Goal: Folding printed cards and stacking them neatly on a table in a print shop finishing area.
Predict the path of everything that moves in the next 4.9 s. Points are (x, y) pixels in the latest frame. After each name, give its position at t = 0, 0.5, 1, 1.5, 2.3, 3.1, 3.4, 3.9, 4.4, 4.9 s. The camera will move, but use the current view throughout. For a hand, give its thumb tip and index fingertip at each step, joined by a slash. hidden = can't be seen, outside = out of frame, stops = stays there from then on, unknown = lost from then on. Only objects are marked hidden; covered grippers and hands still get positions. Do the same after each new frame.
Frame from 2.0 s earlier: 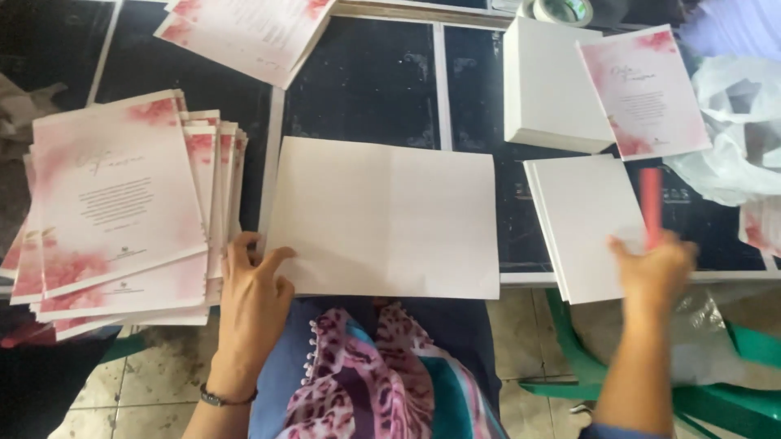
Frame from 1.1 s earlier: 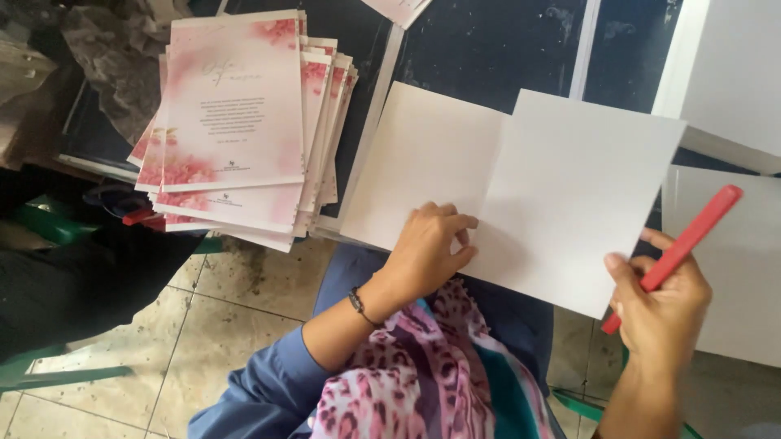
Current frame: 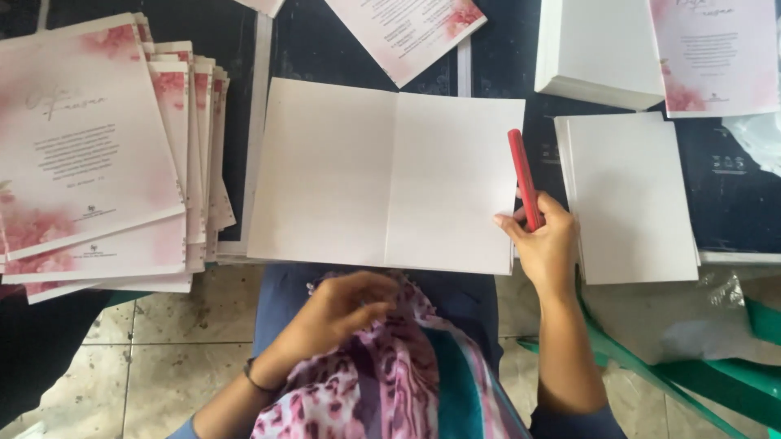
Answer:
red folding tool: (524, 180) (505, 152) (499, 174) (397, 76) (508, 121) (434, 55) (404, 64) (383, 199) (443, 171) (680, 177)
pink floral folded card: (388, 174) (426, 153) (421, 173) (419, 170) (415, 168) (94, 142) stops
pink floral folded card: (408, 27) (408, 27) (408, 27) (408, 27) (408, 27) outside (366, 7) (376, 129) (390, 151) (383, 169)
left hand: (385, 302)/(392, 283) (391, 215)/(394, 193) (439, 259)/(450, 220) (433, 288)/(458, 259) (422, 244)/(439, 205) (157, 246)/(121, 187) (289, 192)/(265, 141) (371, 219)/(323, 162) (346, 229)/(323, 176) (272, 251)/(278, 213)
right hand: (497, 218)/(517, 197) (484, 194)/(493, 193) (503, 208)/(509, 181) (425, 114)/(413, 87) (533, 156)/(528, 133) (456, 49)/(452, 31) (415, 93)/(418, 86) (390, 220)/(400, 220) (453, 205)/(459, 197) (623, 214)/(658, 227)

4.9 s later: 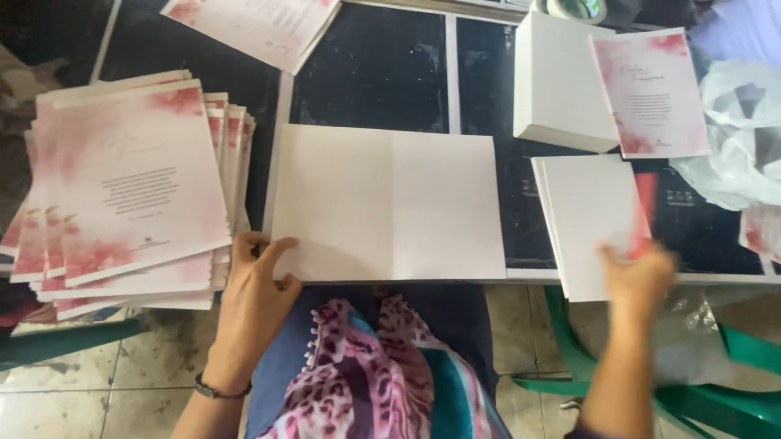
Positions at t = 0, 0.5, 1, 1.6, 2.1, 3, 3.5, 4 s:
red folding tool: (643, 213) (674, 217) (695, 211) (668, 224) (631, 309) (523, 195) (498, 198) (508, 218)
pink floral folded card: (388, 204) (390, 201) (389, 202) (389, 202) (389, 202) (386, 207) (387, 203) (391, 227)
white insert board: (592, 226) (600, 226) (614, 225) (603, 225) (556, 204) (437, 198) (439, 202) (436, 229)
left hand: (286, 277)/(292, 243) (311, 255)/(291, 224) (327, 253)/(316, 230) (344, 252)/(338, 232) (390, 251)/(395, 233) (385, 263)/(387, 240) (385, 264)/(391, 246) (346, 302)/(346, 286)
right hand: (598, 247)/(630, 258) (636, 246)/(664, 250) (649, 247)/(698, 253) (642, 253)/(672, 259) (612, 250)/(621, 258) (490, 237)/(511, 226) (481, 236)/(504, 225) (484, 259)/(507, 240)

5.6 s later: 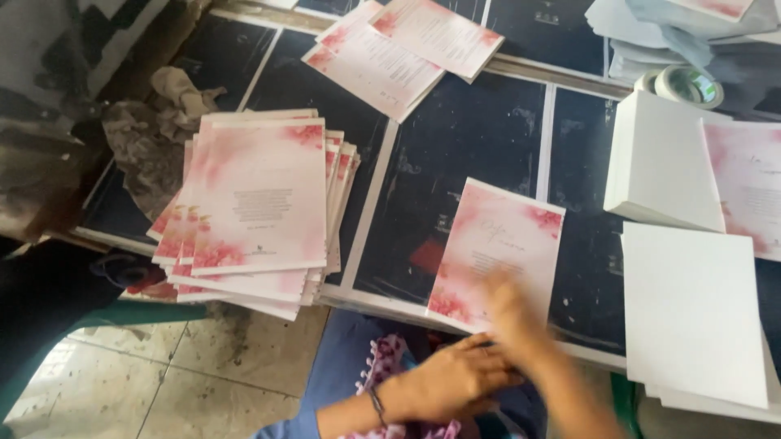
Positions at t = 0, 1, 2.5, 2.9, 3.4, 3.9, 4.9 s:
red folding tool: (433, 257) (553, 232) (464, 285) (631, 284) outside (735, 351) (619, 279)
pink floral folded card: (498, 256) (498, 253) (268, 205) stops
pink floral folded card: (371, 71) (371, 71) (475, 238) (497, 264) (478, 254) stops
white insert board: (693, 313) (693, 313) (693, 313) (693, 313) (685, 299) (636, 266) (545, 264)
left hand: (494, 400)/(513, 375) (459, 290)/(441, 254) (450, 315)/(435, 277) (388, 286)/(390, 257) (364, 293)/(378, 277) (472, 296)/(475, 275) (467, 314)/(470, 286)
right hand: (483, 274)/(482, 288) (561, 267)/(563, 251) (465, 306)/(465, 313) (594, 315)/(602, 325) (714, 331)/(764, 346) (670, 328)/(708, 310) (578, 302)/(602, 287)

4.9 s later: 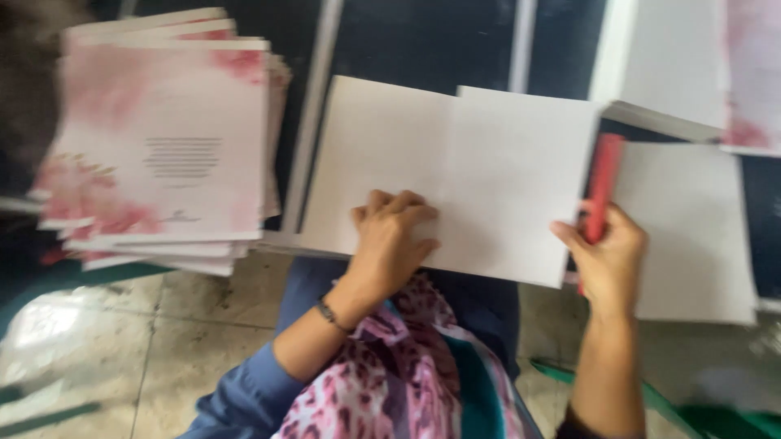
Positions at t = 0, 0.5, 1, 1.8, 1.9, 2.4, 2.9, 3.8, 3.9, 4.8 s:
red folding tool: (600, 195) (578, 189) (590, 213) (536, 217) (540, 206) (435, 90) (523, 119) (530, 85) (481, 31) (394, 184)
pink floral folded card: (439, 180) (443, 174) (446, 202) (470, 179) (474, 178) (472, 174) (468, 183) (255, 134) (192, 130) (170, 151)
pink floral folded card: outside outside outside outside outside outside outside outside outside (333, 100)
white insert board: (517, 185) (509, 189) (508, 218) hidden hidden hidden hidden hidden hidden hidden
left hand: (433, 248)/(435, 217) (434, 246)/(439, 222) (370, 294)/(387, 261) (478, 254)/(484, 201) (481, 261)/(485, 209) (478, 314)/(513, 284) (441, 281)/(462, 264) (143, 179)/(145, 140) (73, 183)/(62, 149) (341, 219)/(365, 199)
right hand: (555, 224)/(582, 206) (546, 226)/(572, 209) (548, 251)/(575, 226) (513, 260)/(535, 229) (539, 243)/(549, 221) (478, 127)/(467, 113) (542, 152)/(531, 130) (507, 114)/(516, 93) (473, 61)/(478, 47) (440, 199)/(447, 195)

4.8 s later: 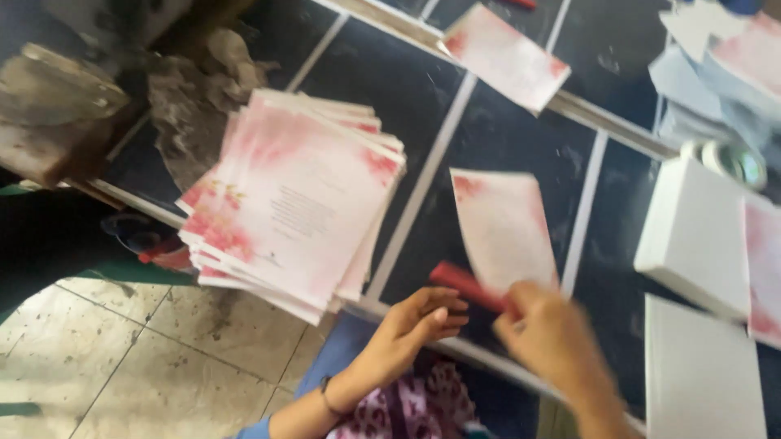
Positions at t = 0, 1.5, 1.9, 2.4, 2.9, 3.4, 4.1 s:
red folding tool: (470, 288) (495, 340) (491, 339) (482, 337) (597, 374) outside (681, 386)
pink floral folded card: (504, 238) (544, 305) (544, 306) (557, 316) (513, 301) (513, 298) (499, 295)
white insert board: (705, 376) (705, 376) (705, 376) (705, 376) (705, 376) (714, 402) (589, 328)
left hand: (442, 314)/(457, 299) (482, 376)/(481, 344) (482, 379)/(479, 345) (487, 362)/(491, 348) (385, 325)/(414, 304) (428, 328)/(433, 299) (494, 348)/(501, 335)
right hand: (510, 314)/(517, 313) (473, 373)/(479, 362) (472, 372)/(478, 364) (505, 364)/(509, 369) (591, 412)/(599, 406) (738, 431)/outside (623, 372)/(640, 357)

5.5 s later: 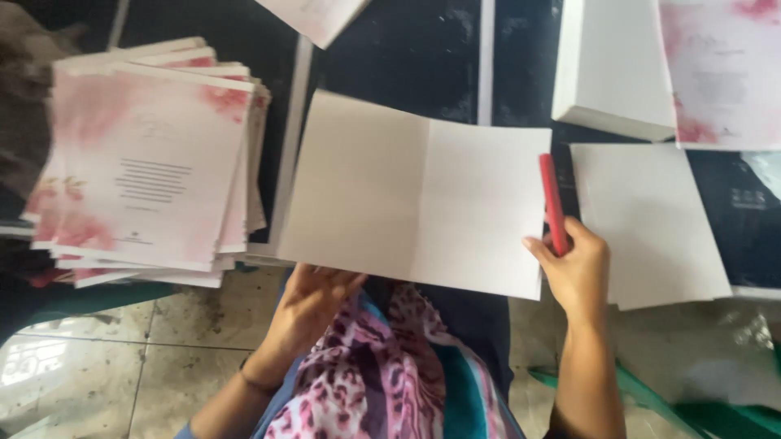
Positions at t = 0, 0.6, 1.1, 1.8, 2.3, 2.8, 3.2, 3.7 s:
red folding tool: (553, 204) (524, 217) (371, 247) (490, 138) (492, 170) (348, 1) (330, 34) (375, 282)
pink floral folded card: (417, 195) (457, 193) (455, 191) (450, 197) (454, 197) (141, 164) stops
pink floral folded card: (315, 17) (315, 17) (315, 17) (315, 17) (315, 17) outside outside (361, 149)
left hand: (341, 286)/(333, 238) (469, 247)/(461, 197) (462, 320)/(470, 304) (405, 267)/(413, 243) (410, 237)/(386, 197) (26, 203)/outside (216, 206)/(204, 176) (359, 235)/(353, 193)
right hand: (526, 239)/(543, 228) (500, 261)/(526, 225) (423, 244)/(405, 223) (503, 175)/(498, 159) (509, 200)/(507, 175) (381, 20)/outside (359, 46)/(360, 44) (398, 227)/(389, 208)

